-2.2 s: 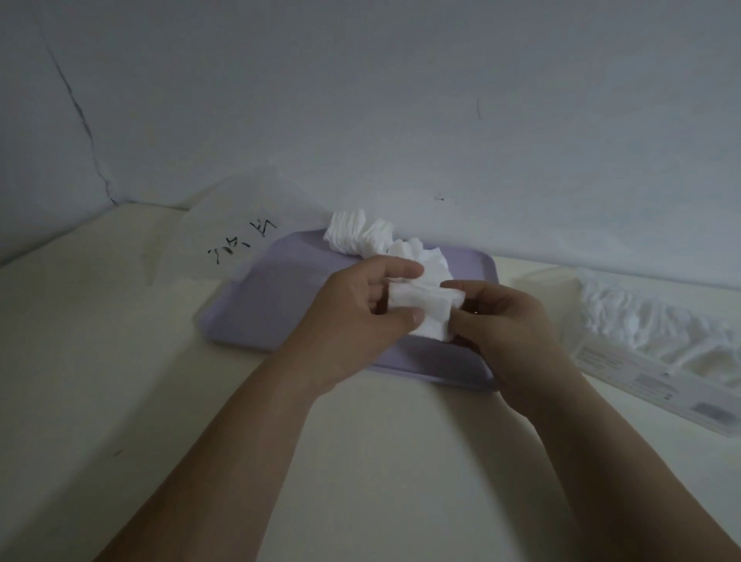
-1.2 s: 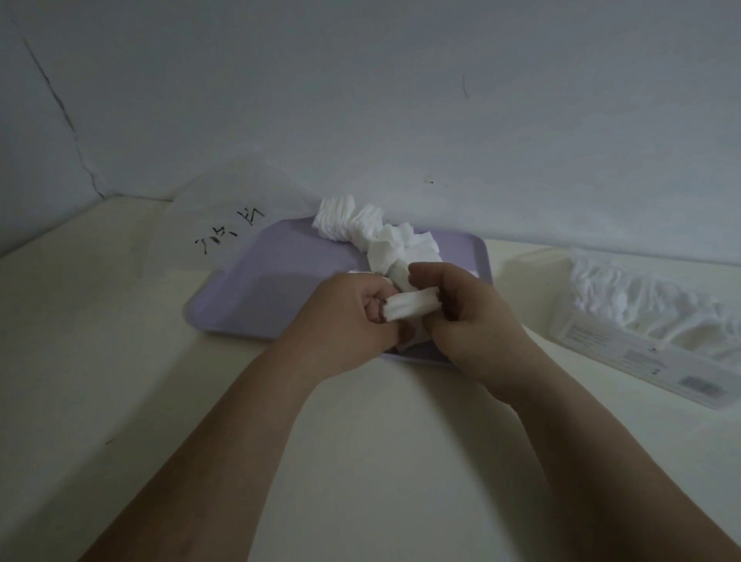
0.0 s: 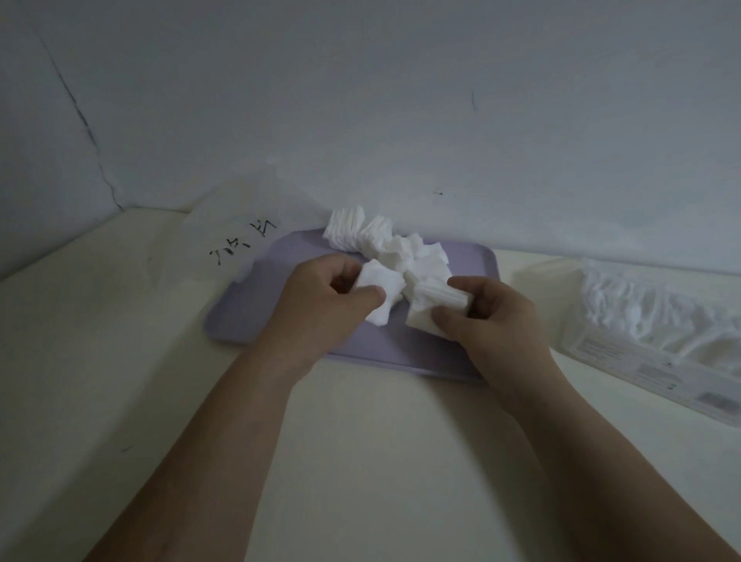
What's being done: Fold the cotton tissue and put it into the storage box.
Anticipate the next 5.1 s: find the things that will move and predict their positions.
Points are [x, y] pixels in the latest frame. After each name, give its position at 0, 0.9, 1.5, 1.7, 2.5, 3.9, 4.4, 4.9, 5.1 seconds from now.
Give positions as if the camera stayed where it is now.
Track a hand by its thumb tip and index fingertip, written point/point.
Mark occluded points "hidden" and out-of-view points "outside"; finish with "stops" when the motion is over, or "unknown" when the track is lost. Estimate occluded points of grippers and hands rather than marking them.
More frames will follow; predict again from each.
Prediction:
stack of white cotton pads: [438, 307] [419, 319] [413, 320] [417, 318] [423, 313] [442, 306] [425, 300] [428, 303] [430, 307]
left hand: [377, 293]/[369, 297] [403, 331]/[406, 309] [418, 346]/[412, 303] [420, 348]/[413, 321] [398, 332]/[412, 307] [374, 286]/[365, 280] [417, 299]/[408, 301] [402, 300]/[394, 302] [378, 316]/[350, 303]
right hand: [439, 316]/[448, 287] [432, 333]/[427, 311] [430, 343]/[412, 312] [417, 343]/[420, 283] [422, 327]/[420, 290] [447, 302]/[452, 277] [434, 306]/[439, 276] [425, 309]/[439, 282] [438, 305]/[443, 285]

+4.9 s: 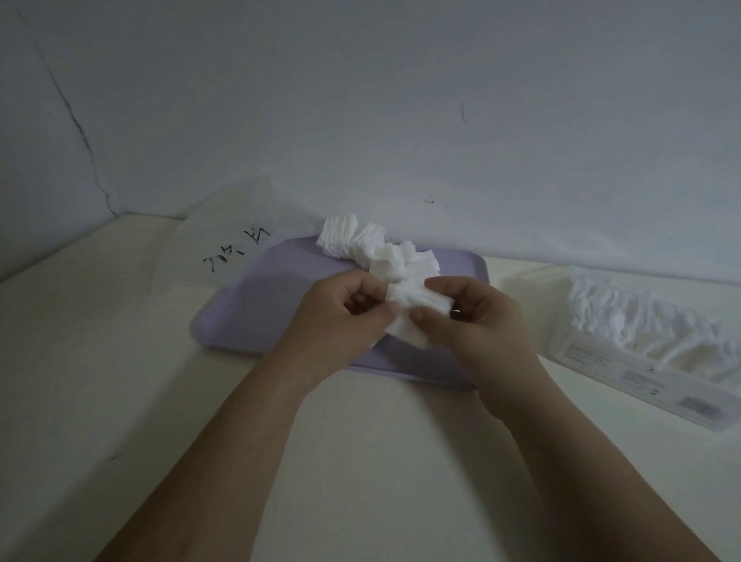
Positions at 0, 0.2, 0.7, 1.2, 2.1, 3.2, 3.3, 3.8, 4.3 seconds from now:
stack of white cotton pads: [417, 311] [420, 314] [430, 312] [419, 316] [400, 322] [464, 286] [506, 288] outside outside
white cotton pad: hidden [367, 328] [362, 336] [409, 333] hidden hidden hidden hidden hidden
left hand: [392, 307]/[384, 309] [369, 322]/[341, 310] [357, 332]/[360, 325] [415, 336]/[403, 310] [407, 346]/[397, 302] [454, 308]/[459, 286] [484, 312]/[496, 288] [716, 311]/outside [731, 356]/outside
right hand: [414, 316]/[428, 290] [427, 312]/[432, 292] [441, 311]/[443, 290] [428, 330]/[431, 294] [418, 344]/[412, 292] [466, 322]/[466, 261] [502, 317]/[505, 278] outside outside

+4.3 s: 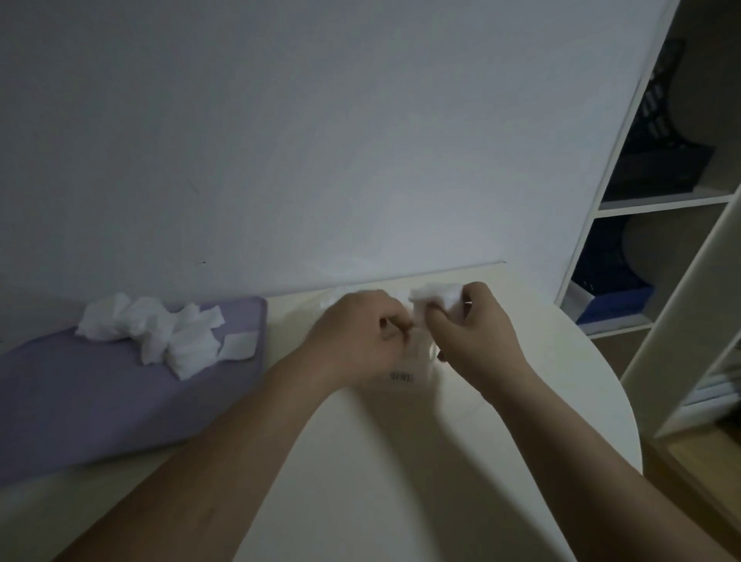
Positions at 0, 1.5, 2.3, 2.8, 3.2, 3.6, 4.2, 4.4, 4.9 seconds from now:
clear plastic storage box: [396, 353] [372, 343] [355, 348] [369, 334] stops
stack of white cotton pads: hidden hidden hidden hidden hidden hidden [213, 343] [180, 372] [183, 368]
small bunch of white cotton pads: [192, 351] [192, 351] [192, 351] [197, 350] [193, 378] [195, 386] [165, 406] stops
left hand: [399, 333]/[405, 331] [361, 345]/[337, 323] [321, 347]/[322, 336] [166, 350]/[182, 338] [167, 357]/[186, 355] [182, 382]/[185, 366] [143, 368]/[153, 338] [158, 379]/[171, 362] [168, 377]/[166, 363]
right hand: [432, 305]/[449, 310] [363, 330]/[388, 339] [309, 290]/[321, 314] [231, 359]/[232, 355] [227, 361]/[225, 350] [222, 359]/[223, 361] [214, 343]/[205, 344] [202, 358]/[195, 353] [206, 353]/[197, 353]

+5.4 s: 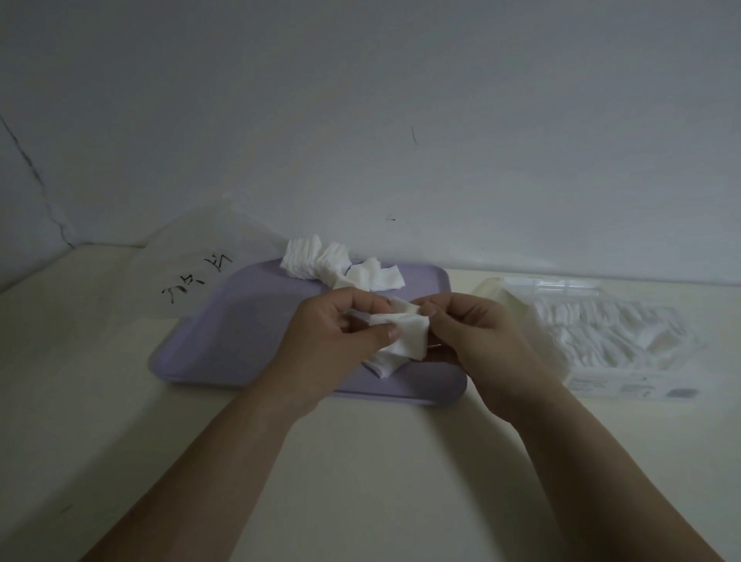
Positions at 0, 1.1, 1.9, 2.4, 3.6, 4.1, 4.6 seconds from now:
stack of white cotton pads: [402, 333] [424, 324] [404, 322] [401, 333] [402, 332] [402, 331] [416, 325]
small bunch of white cotton pads: [384, 365] [377, 343] [379, 362] [379, 362] hidden hidden [358, 337]
left hand: [398, 331]/[392, 311] [386, 342]/[363, 347] [384, 327]/[386, 310] [387, 339]/[386, 321] [397, 350]/[390, 353] [391, 342]/[392, 348] [367, 342]/[346, 337]
right hand: [427, 310]/[408, 317] [431, 329]/[422, 298] [415, 324]/[409, 309] [418, 321]/[402, 312] [422, 354]/[414, 289] [414, 349]/[405, 291] [425, 327]/[424, 294]

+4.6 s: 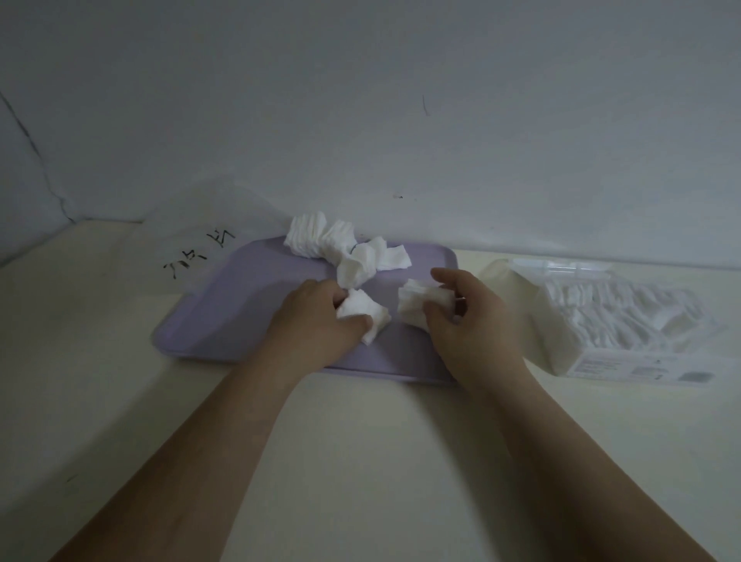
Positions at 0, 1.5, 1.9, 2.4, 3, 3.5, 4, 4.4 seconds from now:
stack of white cotton pads: [424, 304] [405, 308] [405, 304] [409, 305] [407, 303] [401, 308] [407, 315] [410, 309]
left hand: [374, 320]/[351, 315] [389, 306]/[386, 304] [383, 289]/[391, 299] [389, 296]/[391, 301] [396, 317]/[382, 278] [399, 326]/[410, 311] [337, 275]/[358, 244] [340, 278]/[348, 267]
right hand: [433, 306]/[432, 272] [418, 302]/[410, 282] [433, 290]/[420, 279] [436, 292]/[420, 282] [413, 319]/[412, 272] [422, 342]/[410, 267] [419, 318]/[406, 279] [424, 313]/[415, 274]

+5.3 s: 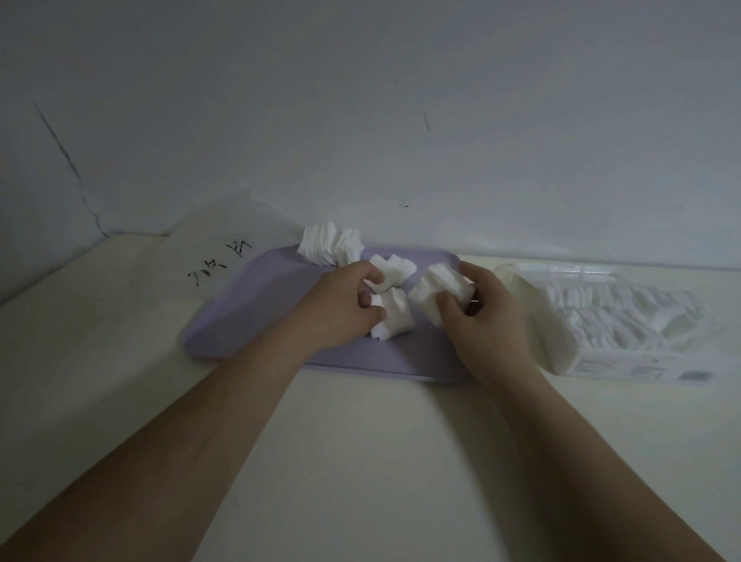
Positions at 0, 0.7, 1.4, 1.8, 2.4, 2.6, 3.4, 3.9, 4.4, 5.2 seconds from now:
stack of white cotton pads: [440, 292] [439, 292] [438, 292] [406, 309] [403, 314] [402, 316] [432, 306] [431, 304] [416, 302] [433, 289]
small bunch of white cotton pads: [391, 313] [392, 320] [385, 293] [401, 319] hidden hidden hidden hidden hidden hidden
white cotton pad: hidden hidden hidden hidden hidden hidden [390, 305] [379, 311] [400, 334] [395, 338]
left hand: [377, 310]/[380, 288] [379, 316]/[392, 302] [370, 295]/[368, 281] [393, 318]/[389, 303] [402, 342]/[400, 317] [400, 347]/[396, 324] [389, 299]/[360, 310] [373, 316]/[378, 298] [392, 336]/[388, 314] [377, 327]/[383, 318]
right hand: [445, 293]/[457, 264] [447, 292]/[459, 268] [430, 298]/[449, 277] [421, 307]/[415, 293] [424, 332]/[409, 296] [424, 343]/[409, 276] [440, 311]/[438, 294] [432, 306]/[446, 279] [412, 319]/[420, 287] [437, 289]/[446, 268]

